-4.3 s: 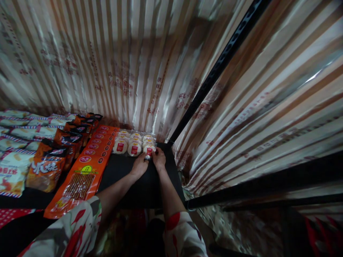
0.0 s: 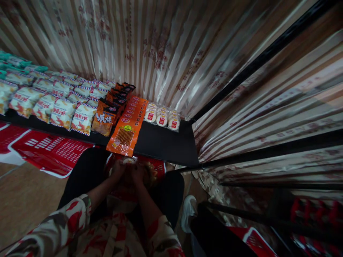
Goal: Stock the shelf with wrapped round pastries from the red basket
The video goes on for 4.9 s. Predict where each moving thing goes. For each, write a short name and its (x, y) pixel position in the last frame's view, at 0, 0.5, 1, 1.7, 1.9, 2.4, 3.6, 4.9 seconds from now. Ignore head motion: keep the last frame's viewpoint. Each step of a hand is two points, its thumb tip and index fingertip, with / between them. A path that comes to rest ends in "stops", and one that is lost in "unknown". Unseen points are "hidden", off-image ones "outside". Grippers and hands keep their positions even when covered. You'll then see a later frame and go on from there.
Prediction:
wrapped round pastry with red label: (129, 162) (133, 167) (140, 175) (151, 169) (152, 166) (153, 154) (155, 140) (152, 125)
right hand: (135, 165)/(132, 164) (140, 171)/(137, 170) (147, 173)/(143, 173) (156, 168)/(153, 164) (158, 165)/(155, 161) (160, 157)/(158, 154) (160, 142)/(159, 140) (157, 127)/(157, 125)

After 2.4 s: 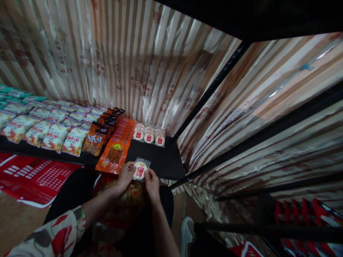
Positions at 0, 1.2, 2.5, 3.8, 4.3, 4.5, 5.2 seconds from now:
wrapped round pastry with red label: (140, 169) (142, 156) (140, 143) (139, 139) stops
left hand: (136, 168)/(136, 165) (137, 161)/(136, 155) (138, 150)/(137, 144) (138, 147)/(137, 142) (140, 145)/(138, 142) (140, 146)/(138, 142) (141, 158)/(142, 155)
right hand: (146, 172)/(145, 169) (147, 158)/(146, 156) (144, 144)/(144, 143) (143, 142)/(144, 139) (142, 147)/(142, 141) (143, 147)/(142, 141) (144, 159)/(141, 154)

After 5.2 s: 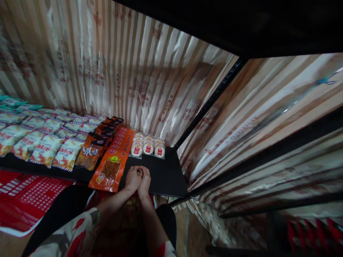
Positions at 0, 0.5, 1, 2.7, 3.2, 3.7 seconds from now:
left hand: (139, 171)/(140, 169) (130, 205)/(133, 207) (103, 246)/(106, 243) (106, 223)/(110, 224) (108, 220)/(110, 222) unknown
right hand: (142, 173)/(139, 167) (135, 206)/(131, 202) (116, 239)/(115, 235) unknown

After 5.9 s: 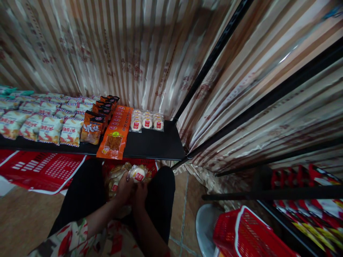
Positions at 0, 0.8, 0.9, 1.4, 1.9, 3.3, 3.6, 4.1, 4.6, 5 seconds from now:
wrapped round pastry with red label: (138, 174) (141, 173) (142, 173) (144, 167) (148, 158) (149, 138) (150, 135) (149, 130) (148, 128) (148, 127)
left hand: (132, 179)/(133, 176) (135, 170)/(138, 163) (136, 168)/(138, 163) (138, 163)/(140, 160) (140, 158)/(143, 152) (145, 144)/(147, 139) (146, 142)/(149, 137) (147, 139)/(150, 132) stops
right hand: (138, 183)/(138, 180) (147, 171)/(145, 169) (147, 170)/(146, 168) (150, 166)/(150, 163) (154, 157)/(153, 155) (154, 139)/(154, 137) (154, 135)/(154, 133) (154, 130)/(154, 128) (153, 128)/(153, 126) (153, 129)/(154, 125)

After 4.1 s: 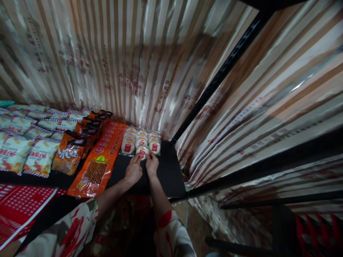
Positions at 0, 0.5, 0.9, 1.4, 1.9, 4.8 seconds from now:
left hand: (138, 167)/(142, 157) (137, 165)/(140, 154) (137, 165)/(141, 154) (136, 165)/(141, 154) (136, 175)/(143, 168) unknown
right hand: (147, 154)/(148, 151) (147, 150)/(147, 148) (146, 152)/(149, 148) (146, 155)/(144, 151) (146, 166)/(143, 161) (106, 213)/(101, 216)

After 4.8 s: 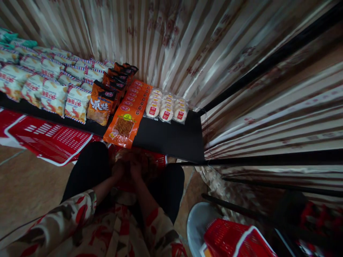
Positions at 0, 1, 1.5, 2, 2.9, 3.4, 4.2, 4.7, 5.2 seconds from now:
wrapped round pastry with red label: hidden (130, 164) (135, 165) (143, 165) (161, 157) (173, 145) (181, 133) (183, 126) (183, 122)
right hand: (132, 161)/(128, 162) (140, 164)/(137, 158) (144, 167)/(140, 163) (149, 166)/(146, 163) (168, 161)/(166, 154) (181, 150)/(178, 145) (187, 135)/(185, 133) (189, 128)/(187, 127) (188, 124)/(187, 123)

